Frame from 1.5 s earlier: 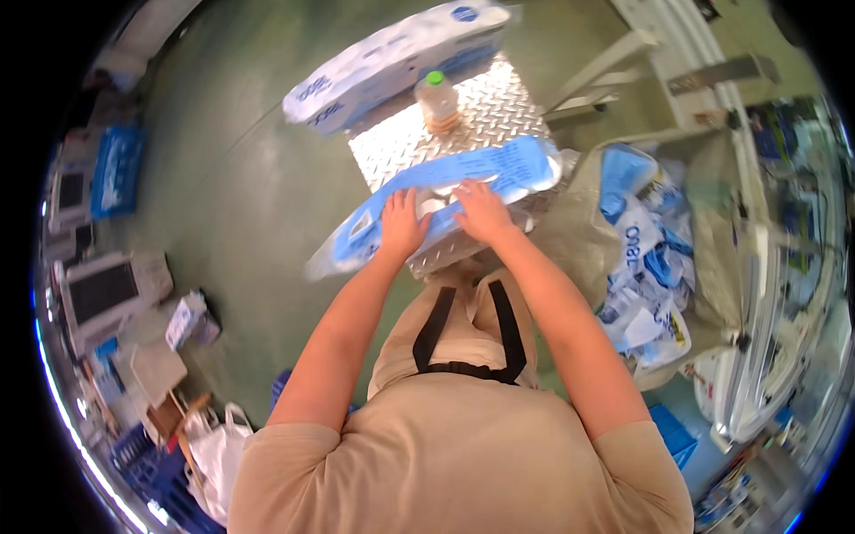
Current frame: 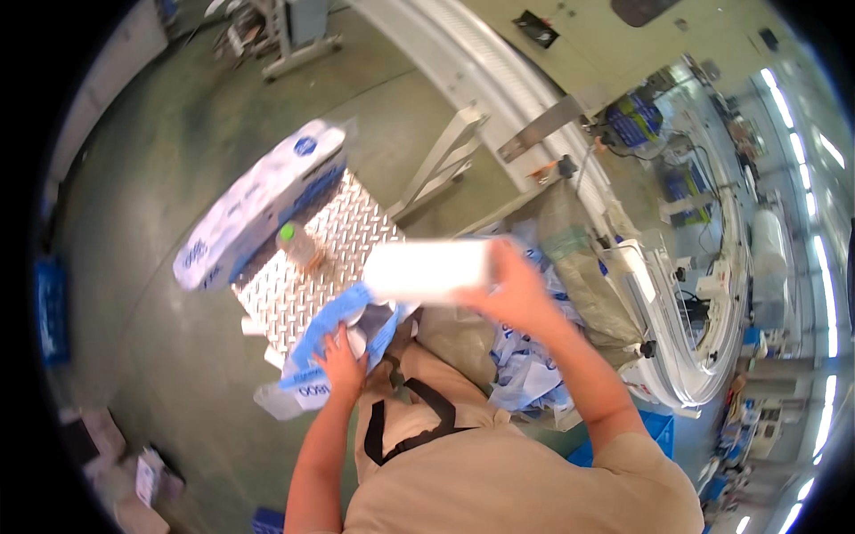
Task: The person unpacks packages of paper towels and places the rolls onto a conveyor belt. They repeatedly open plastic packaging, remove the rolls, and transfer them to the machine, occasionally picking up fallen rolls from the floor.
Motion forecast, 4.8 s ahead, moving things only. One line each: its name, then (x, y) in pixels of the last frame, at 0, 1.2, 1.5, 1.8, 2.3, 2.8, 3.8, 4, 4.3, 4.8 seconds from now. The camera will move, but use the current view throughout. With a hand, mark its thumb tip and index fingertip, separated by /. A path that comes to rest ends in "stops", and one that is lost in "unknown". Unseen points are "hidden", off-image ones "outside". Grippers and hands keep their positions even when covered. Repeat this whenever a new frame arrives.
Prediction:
blue and white plastic wrapper: (327, 350) (390, 297) (363, 323) (357, 323) (349, 336) (350, 323) (433, 300) (433, 300) (362, 317) (355, 317)
white paper roll: (430, 271) (420, 325) (638, 191) (597, 181) hidden hidden hidden hidden hidden hidden
white paper roll: hidden hidden hidden hidden (349, 349) (319, 360) (442, 282) (519, 251) (625, 200) (556, 117)
left hand: (366, 357)/(340, 324) (388, 347)/(364, 307) (353, 346)/(332, 335) (343, 346)/(318, 333) (370, 360)/(335, 355) (318, 377)/(310, 391) (401, 310)/(393, 284) (426, 304)/(434, 272) (383, 319)/(375, 316) (396, 309)/(381, 284)
right hand: (462, 292)/(482, 254) (465, 322)/(450, 269) (657, 194)/(662, 209) (626, 184)/(638, 187) (361, 333)/(343, 325) (361, 329)/(340, 323) (516, 274)/(527, 201) (565, 251)/(568, 200) (647, 194)/(645, 204) (414, 303)/(403, 286)

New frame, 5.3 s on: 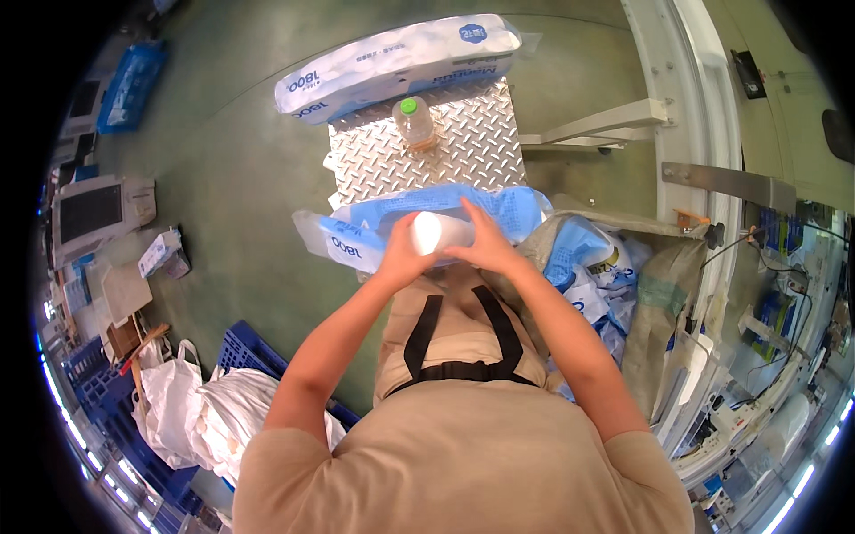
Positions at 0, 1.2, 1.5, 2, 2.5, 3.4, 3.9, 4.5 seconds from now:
blue and white plastic wrapper: (421, 216) (435, 232) (432, 235) (419, 236) (430, 223) (423, 228) (417, 235) (422, 230)
white paper roll: (441, 234) (724, 233) hidden hidden hidden hidden hidden hidden
white paper roll: hidden hidden (469, 236) (432, 227) (555, 257) hidden hidden hidden
white paper roll: hidden hidden hidden hidden hidden hidden (473, 225) (429, 220)
left hand: (434, 252)/(413, 216) (477, 245)/(481, 222) (473, 246)/(463, 218) (435, 233)/(423, 219) (420, 220)/(447, 206) (474, 232)/(476, 215) (481, 233)/(478, 219) (416, 229)/(415, 233)
right hand: (450, 248)/(462, 206) (714, 265)/(729, 260) (557, 252)/(565, 230) (482, 251)/(482, 223) (599, 264)/(601, 226) (508, 207)/(530, 199) (527, 202)/(518, 207) (512, 196)/(529, 180)

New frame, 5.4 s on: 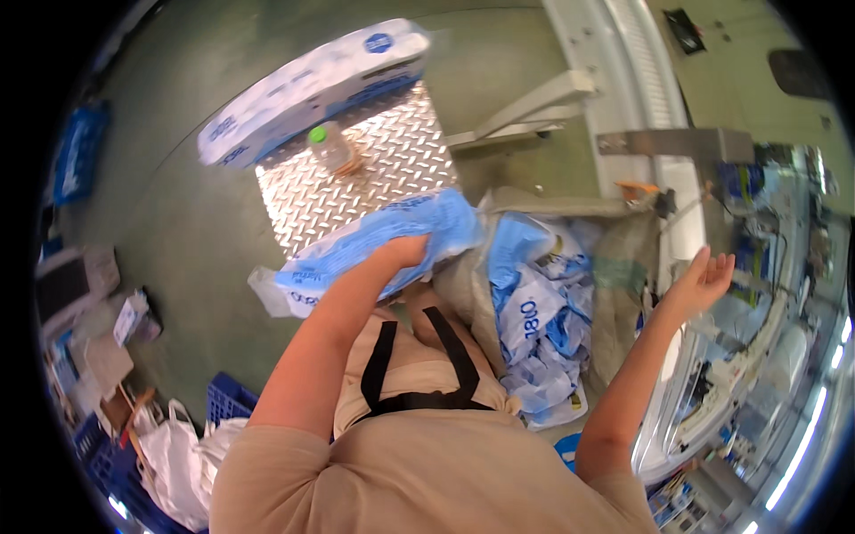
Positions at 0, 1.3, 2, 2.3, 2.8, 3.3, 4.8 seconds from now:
blue and white plastic wrapper: (371, 248) (294, 264) (371, 248) (364, 256) (359, 245) (365, 251) hidden
white paper roll: hidden (405, 255) (681, 248) (685, 167) (685, 167) hidden hidden
left hand: (425, 250)/(429, 234) (337, 275)/(353, 240) (364, 294)/(358, 267) (409, 304)/(402, 261) (385, 279)/(388, 250) (382, 262)/(381, 243) (243, 337)/(242, 336)
right hand: (708, 250)/(727, 256) (491, 286)/(475, 219) (700, 269)/(703, 272) (440, 316)/(447, 287) (436, 285)/(452, 249) (444, 273)/(453, 240) (345, 291)/(347, 267)

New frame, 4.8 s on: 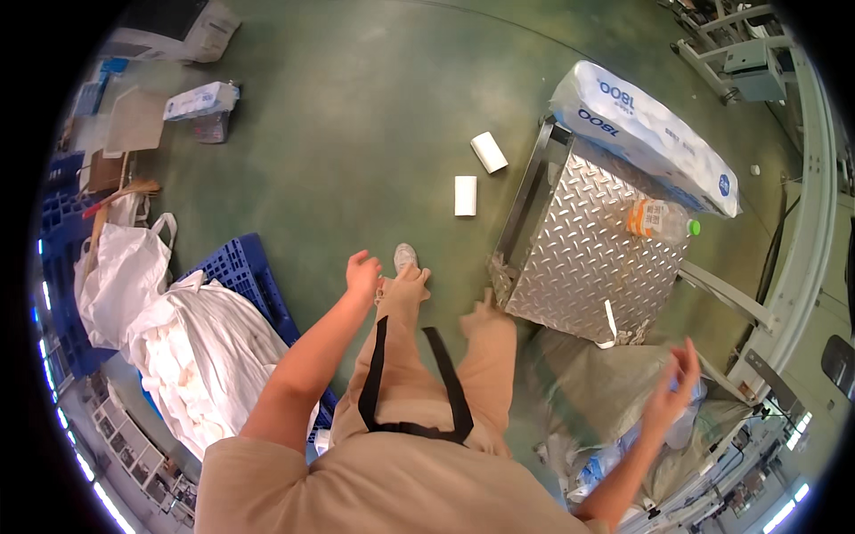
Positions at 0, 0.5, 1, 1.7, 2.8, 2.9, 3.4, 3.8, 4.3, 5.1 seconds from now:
white paper roll: (465, 195) (465, 195) (465, 193) (335, 168) (485, 323) (506, 317) (667, 390) (710, 463) (740, 431) (804, 329)
white paper roll: (489, 152) (489, 152) (482, 151) (431, 157) (529, 523) (564, 522) (744, 428) (787, 459) (787, 459) hidden
left hand: (380, 260)/(369, 253) (464, 216)/(441, 194) (475, 209)/(457, 185) (309, 177)/(354, 156) (459, 306)/(529, 290) (490, 315)/(545, 286) (684, 398)/(686, 393) (729, 460)/(714, 458) (646, 291)/(634, 275) (631, 151)/(664, 110)
right hand: (669, 364)/(676, 347) (483, 178)/(504, 155) (480, 155)/(498, 140) (487, 168)/(420, 163) (510, 498)/(540, 455) (535, 497)/(564, 456) (745, 440)/(735, 433) (715, 495)/(751, 446) (744, 444)/(733, 446) (647, 226)/(673, 228)

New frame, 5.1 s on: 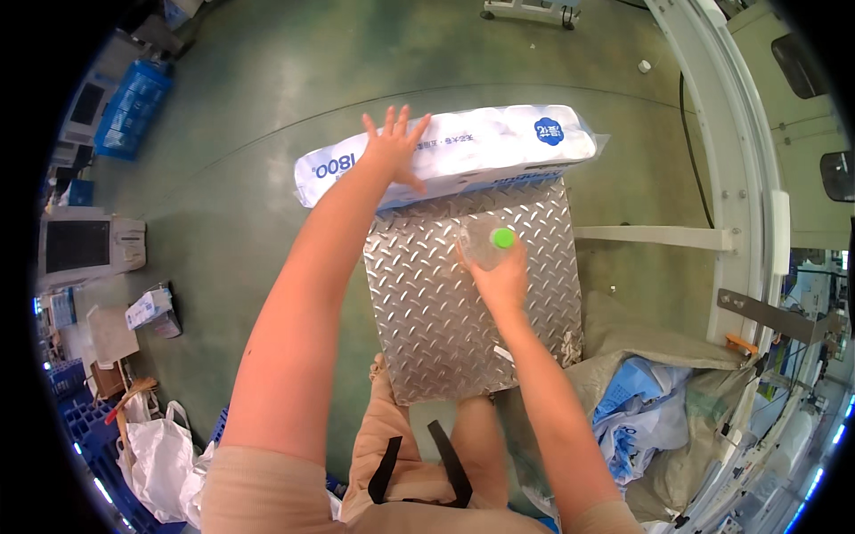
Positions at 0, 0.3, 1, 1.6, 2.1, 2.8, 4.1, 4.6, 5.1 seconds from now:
white 1800 paper roll package: (448, 156) (441, 175) (432, 341) (451, 340) (446, 324) (448, 315) (454, 335) stops
plastic bottle with green cap: (486, 244) (582, 232) (475, 183) stops
left hand: (417, 192)/(426, 117) (436, 209)/(456, 149) (427, 354)/(432, 315) (363, 294)/(338, 260) (458, 357)/(462, 343) (463, 362)/(469, 352) (428, 353)/(468, 305) (422, 352)/(460, 302) (414, 353)/(429, 337)
right hand: (477, 258)/(516, 234) (578, 248)/(630, 226) (468, 198)/(511, 168) (419, 329)/(417, 324) (482, 349)/(486, 312) (475, 345)/(484, 296) (459, 375)/(472, 319) (465, 363)/(455, 321) (457, 373)/(459, 350)

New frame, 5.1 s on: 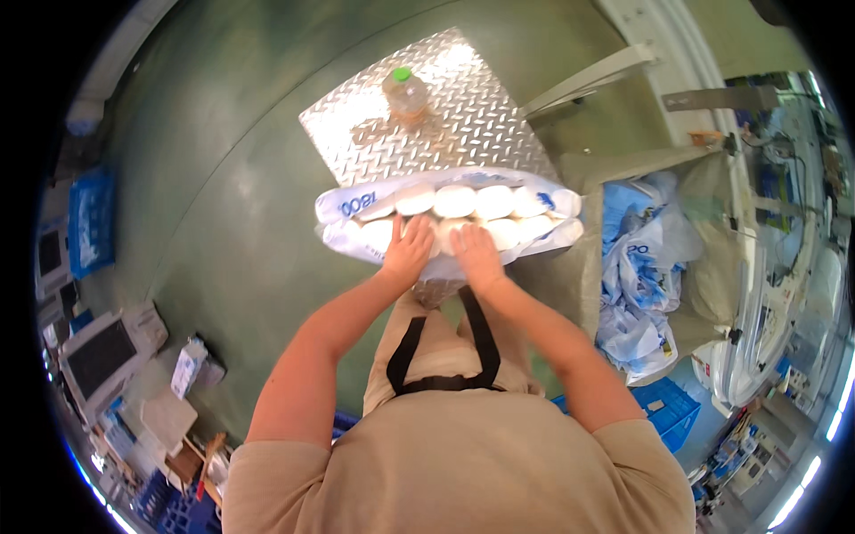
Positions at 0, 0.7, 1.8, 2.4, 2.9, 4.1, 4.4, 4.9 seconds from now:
white 1800 paper roll package: (449, 223) (478, 217) stops
white paper roll: (456, 236) (770, 215) hidden hidden hidden hidden hidden hidden
white paper roll: (417, 236) (533, 42) hidden hidden hidden hidden hidden hidden
white paper roll: (454, 202) (454, 202) (435, 227) (445, 210) (693, 251) hidden hidden hidden
white paper roll: (414, 202) (414, 202) (413, 220) (421, 206) (630, 115) (750, 178) hidden hidden
white paper roll: (500, 235) (500, 235) (500, 235) (500, 235) (500, 235) (500, 235) (488, 237) (672, 226)
white paper roll: (378, 210) (378, 210) (378, 210) (378, 210) (378, 210) (381, 223) (382, 222) (445, 205)
left hand: (420, 250)/(427, 230) (496, 14)/(474, 6) (469, 218)/(475, 206) (451, 217)/(437, 191) (697, 101)/(672, 83) (428, 223)/(428, 208) (415, 222)/(418, 198) (524, 205)/(505, 153)
right hand: (464, 253)/(457, 231) (779, 247)/(777, 256) (513, 246)/(505, 221) (471, 208)/(476, 191) (769, 297)/(765, 277) (696, 253)/(693, 246) (475, 244)/(475, 215) (693, 253)/(700, 217)

